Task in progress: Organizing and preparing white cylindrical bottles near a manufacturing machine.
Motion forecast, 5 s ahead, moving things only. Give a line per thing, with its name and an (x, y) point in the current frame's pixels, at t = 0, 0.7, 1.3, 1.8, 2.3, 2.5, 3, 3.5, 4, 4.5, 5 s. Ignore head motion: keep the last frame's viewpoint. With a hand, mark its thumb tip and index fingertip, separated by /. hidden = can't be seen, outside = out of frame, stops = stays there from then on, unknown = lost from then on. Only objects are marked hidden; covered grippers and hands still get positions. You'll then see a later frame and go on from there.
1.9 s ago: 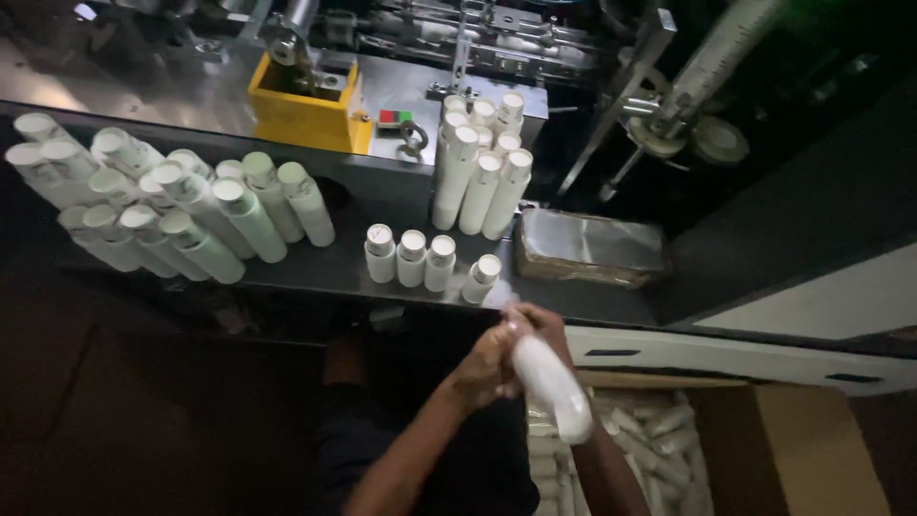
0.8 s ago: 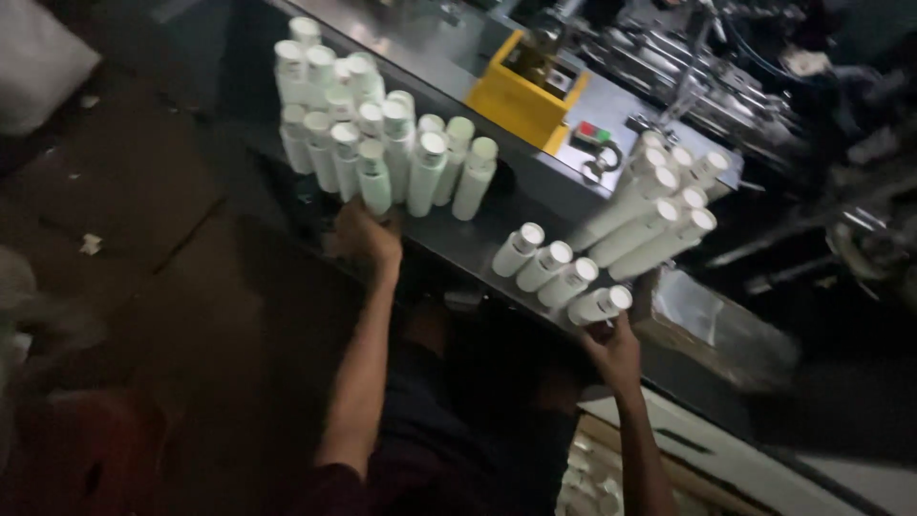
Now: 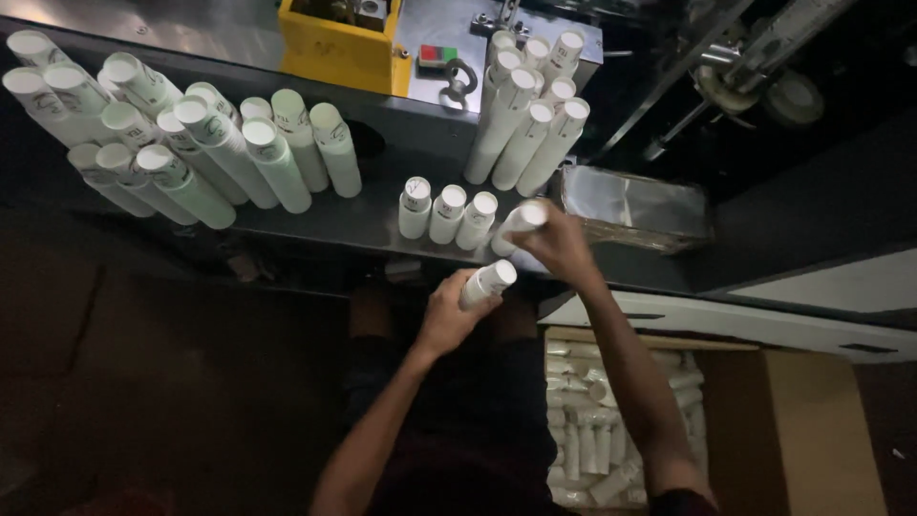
short white cup stack: (519, 226) (519, 225) (500, 229) stops
short white cup stack: (489, 282) (518, 293) (538, 241) (535, 235) (525, 236) stops
short white cup stack: hidden hidden hidden hidden (564, 247) (545, 243) (545, 243) (545, 243) (545, 243) (553, 244) (563, 244)
white cup stack: hidden hidden hidden hidden hidden hidden hidden (499, 261) (567, 284) (532, 306) (552, 294)
left hand: (499, 302)/(485, 274) (527, 316)/(512, 277) (521, 307)/(499, 262) (537, 300)/(528, 276) (520, 302)/(513, 282) (501, 310)/(496, 287) (461, 310)/(459, 297) (468, 271)/(443, 211) (541, 319)/(533, 291) (538, 325)/(532, 287) (564, 318)/(554, 280)
right hand: (511, 237)/(522, 210) (525, 235)/(526, 206) (525, 267)/(532, 243) (528, 254)/(542, 209) (553, 255)/(572, 232) (576, 246)/(606, 211) (762, 5)/outside (576, 293)/(568, 247) (554, 309)/(564, 278) (541, 264)/(562, 229) (585, 250)/(593, 232)

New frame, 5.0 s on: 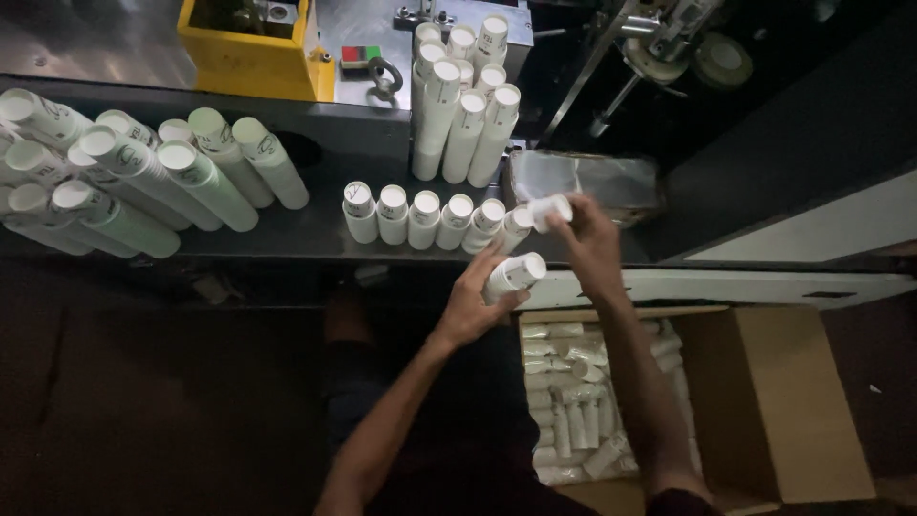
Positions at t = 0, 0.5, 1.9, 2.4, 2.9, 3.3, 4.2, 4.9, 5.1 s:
white cup stack: (514, 275) (545, 236) (549, 234) (551, 220) (565, 217) (544, 232) stops
short white cup stack: hidden hidden hidden hidden hidden hidden (574, 234) (579, 233) (625, 214)
left hand: (526, 298)/(514, 260) (357, 250)/(317, 241) (543, 313)/(530, 282) (548, 311)/(535, 272) (565, 308)/(552, 267) (562, 301)/(545, 263) (567, 301)/(556, 269) (574, 316)/(564, 280) (566, 314)/(557, 278)
right hand: (541, 227)/(547, 208) (529, 253)/(542, 228) (541, 303)/(551, 271) (535, 246)/(546, 213) (551, 234)/(572, 205) (551, 296)/(562, 261) (564, 289)/(573, 259) (560, 253)/(574, 217) (596, 230)/(621, 206)

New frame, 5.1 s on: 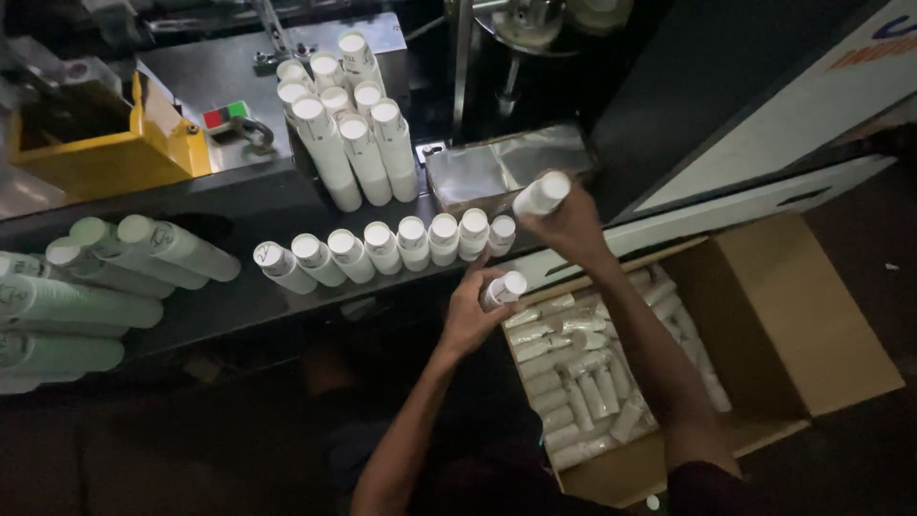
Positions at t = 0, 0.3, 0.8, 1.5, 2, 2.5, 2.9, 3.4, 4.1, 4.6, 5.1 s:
white cup stack: (503, 291) (504, 293) (490, 304) (509, 284) (418, 331) (394, 292) (364, 70) (353, 97) stops
short white cup stack: (540, 196) (526, 238) (526, 220) (510, 215) (487, 246) stops
bunch of white cup stacks: (60, 312) (60, 312) (60, 312) (60, 312) (60, 312) (60, 312) (60, 312) (60, 312) (51, 323) (115, 318) (137, 304)
left hand: (518, 309)/(501, 274) (521, 310)/(504, 278) (509, 316)/(490, 288) (527, 298)/(509, 264) (427, 347)/(398, 316) (388, 364)/(339, 326) (388, 365)/(352, 335) (169, 427)/(148, 410) outside outside (9, 407)/outside
right hand: (519, 219)/(536, 187) (512, 255)/(525, 221) (515, 243)/(517, 201) (521, 207)/(531, 185) (426, 341)/(419, 308) (390, 317)/(381, 276) (348, 85)/(358, 45) (348, 111)/(353, 63) (64, 459)/(87, 377) (90, 434)/(136, 335) (156, 385)/(180, 315)

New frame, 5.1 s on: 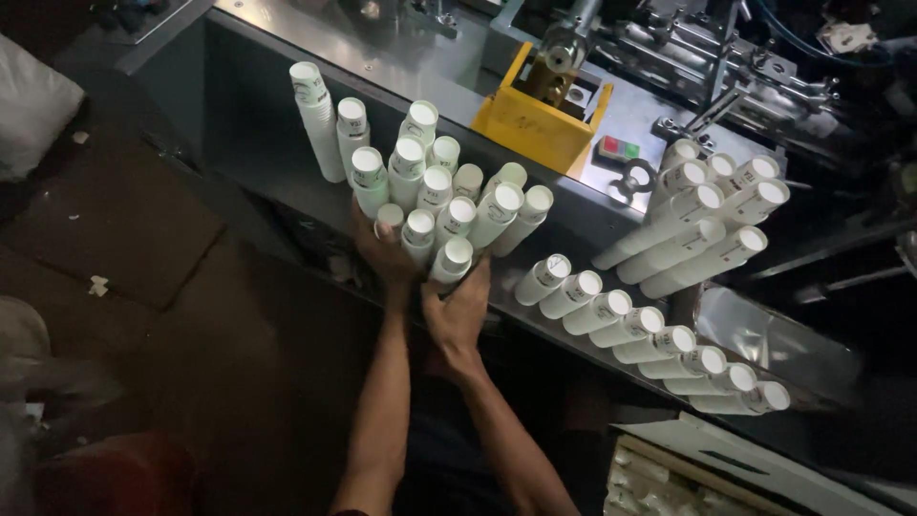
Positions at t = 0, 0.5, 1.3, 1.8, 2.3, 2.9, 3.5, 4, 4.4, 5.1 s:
bunch of white cup stacks: (433, 204) (453, 211) (452, 218) (446, 199) stops
pair of tall white cup stacks: (332, 126) (332, 126) (332, 126) (328, 130) (356, 153) (392, 134) (458, 162) stops
clear plastic sleeve: hidden hidden hidden hidden hidden hidden (821, 308) (747, 443) (688, 479) (762, 440)
left hand: (382, 223)/(358, 188) (407, 224)/(367, 207) (407, 246)/(369, 222) (347, 169)/(312, 128) (360, 196)/(345, 165) (371, 202)/(381, 178) (540, 399)/(545, 392) (703, 420)/(685, 423) (685, 426)/(660, 444) (753, 415)/(750, 412)
right hand: (432, 277)/(489, 246) (463, 282)/(505, 253) (460, 289)/(511, 265) (449, 325)/(495, 295) (475, 352)/(508, 322) (582, 439)/(601, 410) (820, 339)/(824, 345) (797, 465)/(825, 454) (730, 471)/(723, 454) (831, 434)/(811, 425)

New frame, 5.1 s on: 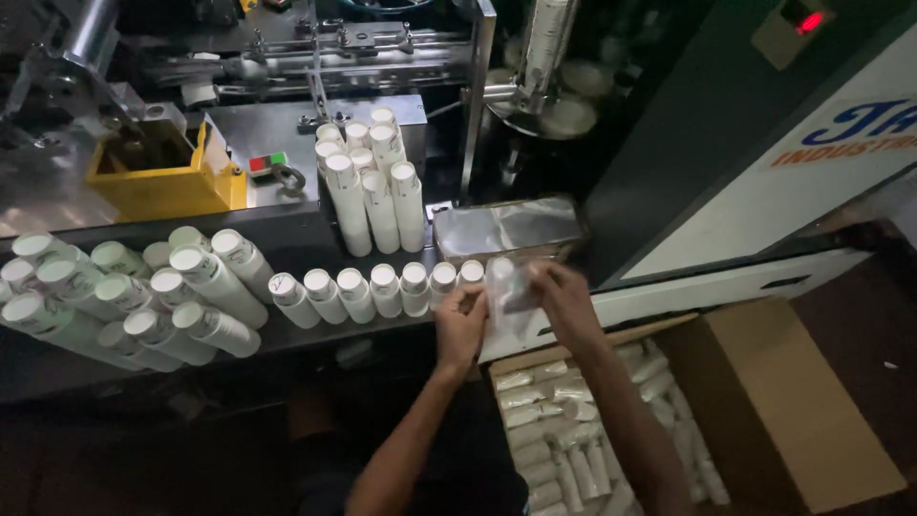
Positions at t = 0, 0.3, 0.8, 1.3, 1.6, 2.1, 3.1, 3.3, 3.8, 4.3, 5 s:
white cup stack: (471, 277) (471, 277) (471, 277) (471, 277) (471, 277) (471, 277) (471, 277) (471, 277) (471, 277) (471, 277) (482, 306)
short white cup stack: (502, 284) (496, 293) (512, 377) (501, 393) hidden hidden hidden hidden hidden hidden hidden
clear plastic sleeve: (509, 308) (496, 293) (512, 377) (501, 393) hidden hidden hidden hidden hidden hidden hidden
clear plastic sleeve: hidden hidden hidden hidden hidden (494, 240) (442, 360) (440, 353) (448, 401) (484, 336) (483, 306)
left hand: (491, 296)/(494, 294) (485, 302)/(477, 302) (466, 333)/(481, 341) (486, 389)/(485, 381) (420, 364)/(423, 358) (417, 358)/(412, 335) (420, 371)/(420, 366) (434, 360)/(430, 376) (446, 358)/(440, 370) (451, 310)/(457, 305) (458, 325)/(456, 322)
right hand: (538, 272)/(529, 275) (510, 296)/(499, 278) (479, 329)/(479, 319) (492, 407)/(496, 376) (526, 297)/(519, 285) (500, 248)/(507, 243) (502, 234)/(501, 213) (459, 360)/(457, 335) (461, 404)/(455, 399) (491, 289)/(482, 292) (489, 321)/(487, 306)

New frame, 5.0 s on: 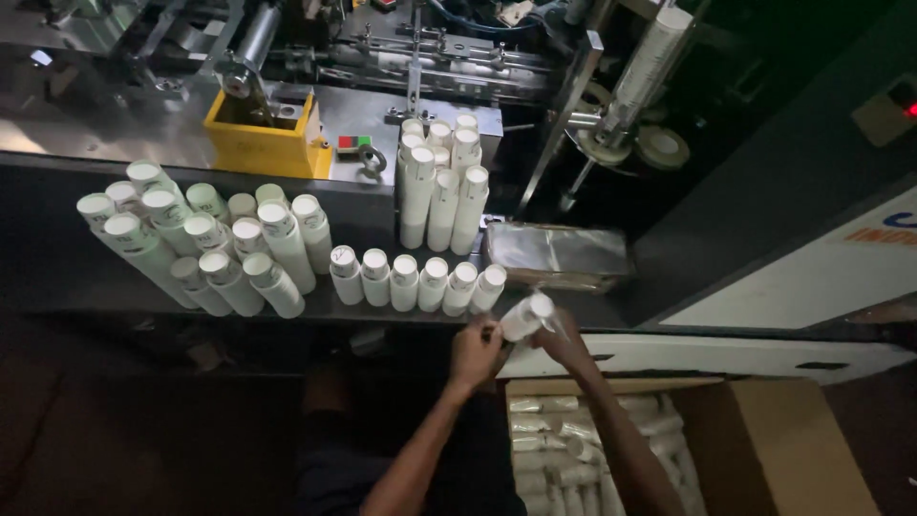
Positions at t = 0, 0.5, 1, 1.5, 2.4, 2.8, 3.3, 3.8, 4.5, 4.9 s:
short white cup stack: (487, 290) (487, 290) (487, 290) (487, 290) (487, 290) (487, 290) (499, 299) (524, 375) hidden hidden
white cup stack: (526, 317) (504, 405) hidden hidden hidden hidden hidden hidden hidden hidden
clear plastic sleeve: (526, 317) (504, 405) hidden hidden hidden hidden hidden hidden hidden hidden
clear plastic sleeve: hidden hidden hidden (569, 237) (484, 381) (520, 392) (499, 299) (524, 375) hidden hidden
left hand: (500, 329)/(498, 327) (496, 345)/(493, 343) (507, 365)/(508, 357) (489, 362)/(488, 353) (487, 340)/(481, 359) (491, 350)/(495, 359) (484, 307)/(478, 311) (482, 322)/(506, 323) (482, 356)/(481, 348) (469, 382)/(471, 372)
right hand: (528, 333)/(528, 318) (504, 374)/(496, 363) (558, 367)/(549, 346) (577, 248)/(582, 244) (496, 380)/(485, 372) (541, 348)/(529, 355) (511, 304)/(513, 299) (490, 328)/(486, 320) (549, 381)/(534, 357) (569, 237)/(573, 231)

